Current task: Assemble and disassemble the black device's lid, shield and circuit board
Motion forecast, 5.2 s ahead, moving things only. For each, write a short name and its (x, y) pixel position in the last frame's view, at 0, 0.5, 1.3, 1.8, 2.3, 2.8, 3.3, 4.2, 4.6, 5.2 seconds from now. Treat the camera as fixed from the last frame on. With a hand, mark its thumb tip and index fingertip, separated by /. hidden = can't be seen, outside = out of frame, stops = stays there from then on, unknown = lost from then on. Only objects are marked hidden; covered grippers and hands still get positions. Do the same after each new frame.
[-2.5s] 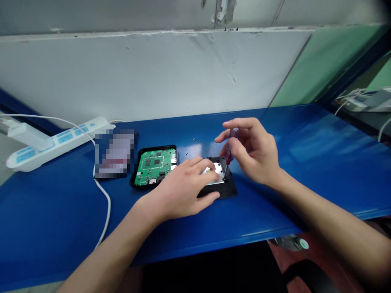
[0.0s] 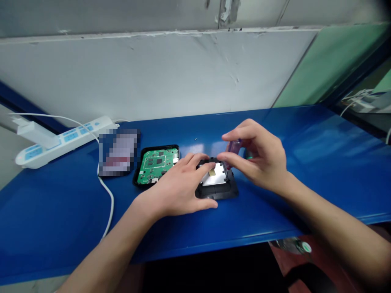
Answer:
small screwdriver with translucent purple and red handle: (231, 155) (228, 155) (233, 154) (229, 156) (230, 156) (232, 155) (233, 152) (231, 158) (236, 157) (233, 164)
right hand: (218, 159)/(222, 141) (230, 148)/(221, 127) (219, 156)/(221, 147) (228, 148)/(221, 130) (233, 145)/(223, 135) (241, 143)/(218, 132) (224, 153)/(222, 143) (231, 150)/(221, 134) (220, 162)/(226, 152) (226, 156)/(233, 152)

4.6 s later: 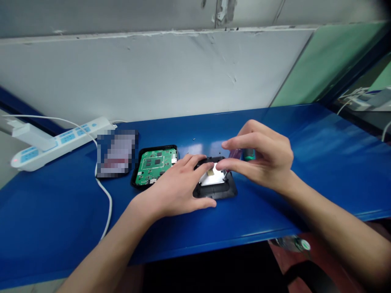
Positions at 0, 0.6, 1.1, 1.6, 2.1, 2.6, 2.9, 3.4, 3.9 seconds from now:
small screwdriver with translucent purple and red handle: (233, 156) (231, 164) (229, 159) (229, 162) (231, 136) (222, 142) (222, 142) (227, 135) (230, 141)
black plastic lid with silver metal shield: (215, 178) (216, 178) (215, 178) (215, 178) (214, 181) (214, 182) (214, 182) (211, 183) (220, 172)
left hand: (215, 203)/(215, 167) (216, 203)/(215, 164) (216, 203)/(215, 166) (216, 204)/(214, 166) (216, 211)/(215, 170) (216, 214)/(215, 172) (217, 213)/(214, 172) (206, 215)/(202, 165) (215, 199)/(207, 165)
right hand: (218, 162)/(223, 151) (224, 156)/(230, 151) (228, 150)/(229, 145) (226, 143)/(229, 146) (235, 133)/(242, 116) (226, 136)/(229, 124) (224, 136)/(228, 124) (234, 126)/(239, 114) (240, 129)/(244, 119)

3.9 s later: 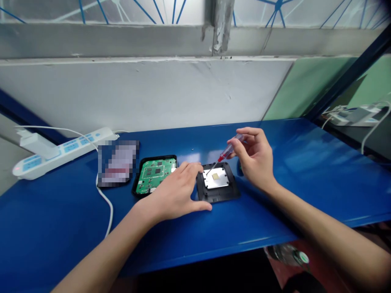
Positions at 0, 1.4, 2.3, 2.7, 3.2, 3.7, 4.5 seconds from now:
left hand: (212, 208)/(205, 175) (210, 208)/(201, 182) (210, 207)/(202, 183) stops

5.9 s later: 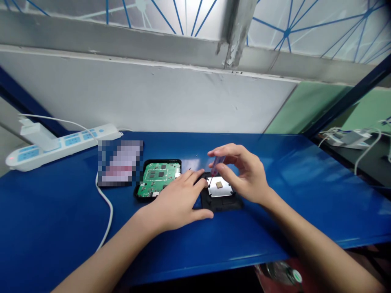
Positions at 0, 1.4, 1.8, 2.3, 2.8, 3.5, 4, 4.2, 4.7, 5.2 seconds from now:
right hand: (218, 167)/(214, 156) (224, 165)/(217, 146) (218, 166)/(218, 150) (221, 166)/(221, 143) (224, 167)/(220, 143) (229, 165)/(223, 140) (222, 167)/(219, 148) (224, 166)/(220, 142) (225, 166)/(219, 142) (218, 167)/(218, 150)

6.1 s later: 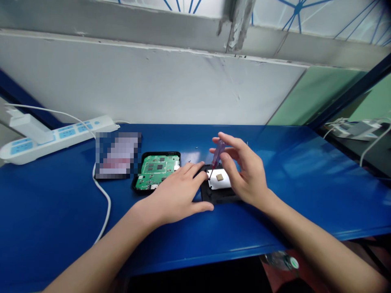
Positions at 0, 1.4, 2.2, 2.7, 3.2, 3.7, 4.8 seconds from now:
small screwdriver with translucent purple and red handle: (216, 158) (216, 157) (216, 157) (218, 155) (239, 146) (238, 165) (244, 161)
black plastic lid with silver metal shield: (221, 182) (220, 183) (220, 183) (220, 183) (221, 182) (222, 185) (231, 194)
left hand: (212, 207)/(207, 180) (213, 208)/(208, 180) (213, 207)/(208, 180) (212, 207)/(207, 181) (212, 207)/(207, 181) (211, 209)/(207, 182) (219, 222)/(215, 191)
right hand: (223, 158)/(218, 135) (222, 158)/(218, 130) (215, 157)/(212, 138) (212, 155)/(211, 138) (231, 140)/(238, 121) (229, 151)/(230, 149) (234, 138)/(234, 139)

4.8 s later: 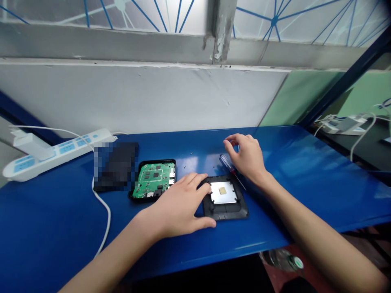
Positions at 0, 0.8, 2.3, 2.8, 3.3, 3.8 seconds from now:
black plastic lid with silver metal shield: (224, 197) (237, 195) stops
black device base with green circuit board: (153, 180) (153, 180) (197, 190) stops
left hand: (214, 225)/(210, 195) (227, 221)/(219, 187) (204, 217)/(197, 168) (194, 217)/(191, 168) (194, 212)/(191, 168) (194, 212)/(190, 167)
right hand: (225, 142)/(225, 143) (224, 143)/(225, 145) (218, 151)/(216, 150) (216, 153)/(214, 151) (209, 197)/(210, 175) (216, 216)/(212, 184)

